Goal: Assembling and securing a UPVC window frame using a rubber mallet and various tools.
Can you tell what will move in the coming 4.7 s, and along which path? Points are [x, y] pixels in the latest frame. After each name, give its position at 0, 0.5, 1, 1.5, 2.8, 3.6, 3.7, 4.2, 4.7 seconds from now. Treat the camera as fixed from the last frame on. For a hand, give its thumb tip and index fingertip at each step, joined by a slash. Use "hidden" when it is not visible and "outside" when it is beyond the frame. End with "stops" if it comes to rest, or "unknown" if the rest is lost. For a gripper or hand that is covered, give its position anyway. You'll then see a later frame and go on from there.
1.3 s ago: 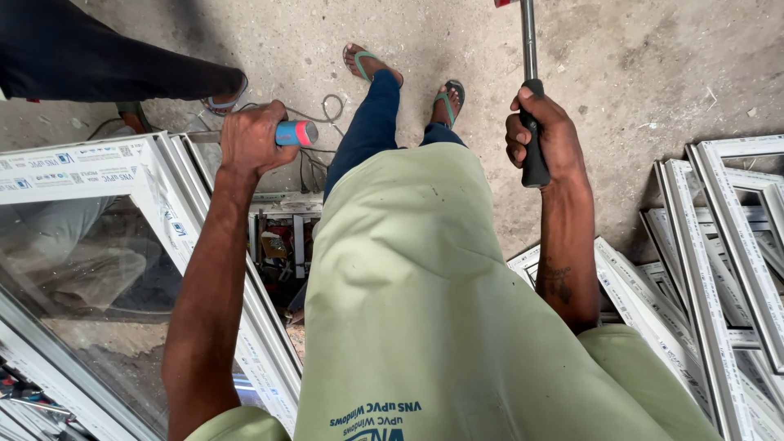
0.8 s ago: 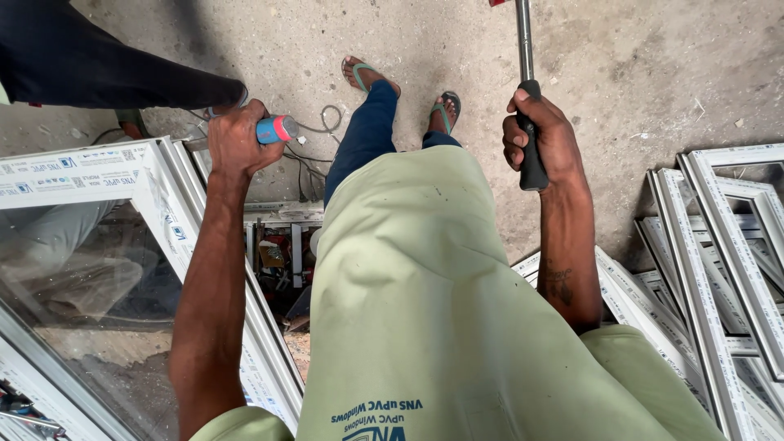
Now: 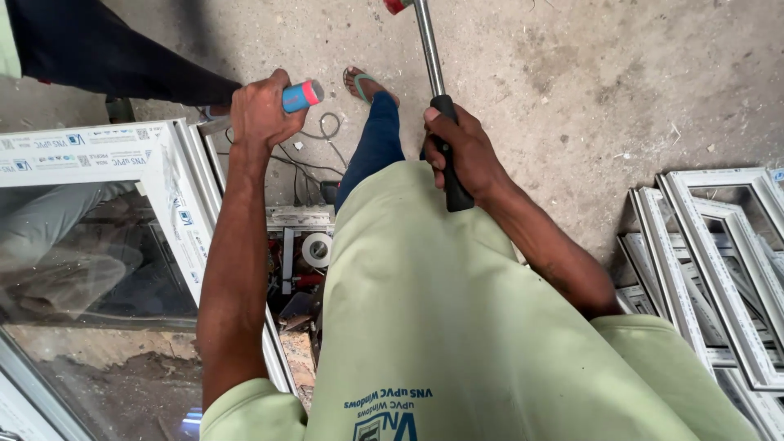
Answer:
red-faced mallet with black grip: [437, 88] [433, 50] [381, 65] [346, 51] outside outside outside outside outside
chisel with blue and pink handle: [267, 107] [276, 106] [268, 102] [257, 88] [258, 123] [250, 126] [251, 126] [253, 143] [269, 143]
left hand: [299, 99]/[283, 97] [301, 97]/[290, 88] [298, 93]/[288, 85] [286, 72]/[271, 56] [220, 131]/[217, 132] [221, 149]/[229, 149] [222, 151]/[231, 150] [225, 123]/[216, 137] [258, 116]/[207, 141]
right hand: [416, 116]/[422, 137] [430, 77]/[425, 102] [391, 80]/[389, 110] [360, 62]/[358, 91] outside outside outside outside outside

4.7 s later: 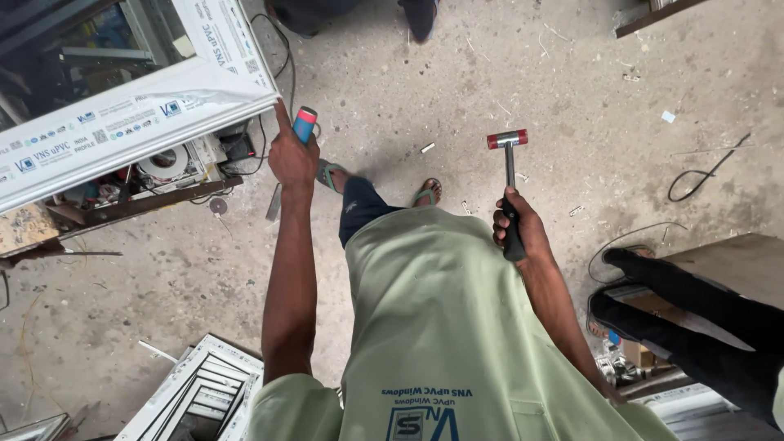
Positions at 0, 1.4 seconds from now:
red-faced mallet with black grip: [511, 186] [396, 221]
chisel with blue and pink handle: [292, 157] [274, 163]
left hand: [311, 140]/[272, 101] [294, 150]/[276, 106]
right hand: [512, 190]/[502, 207] [390, 224]/[393, 237]

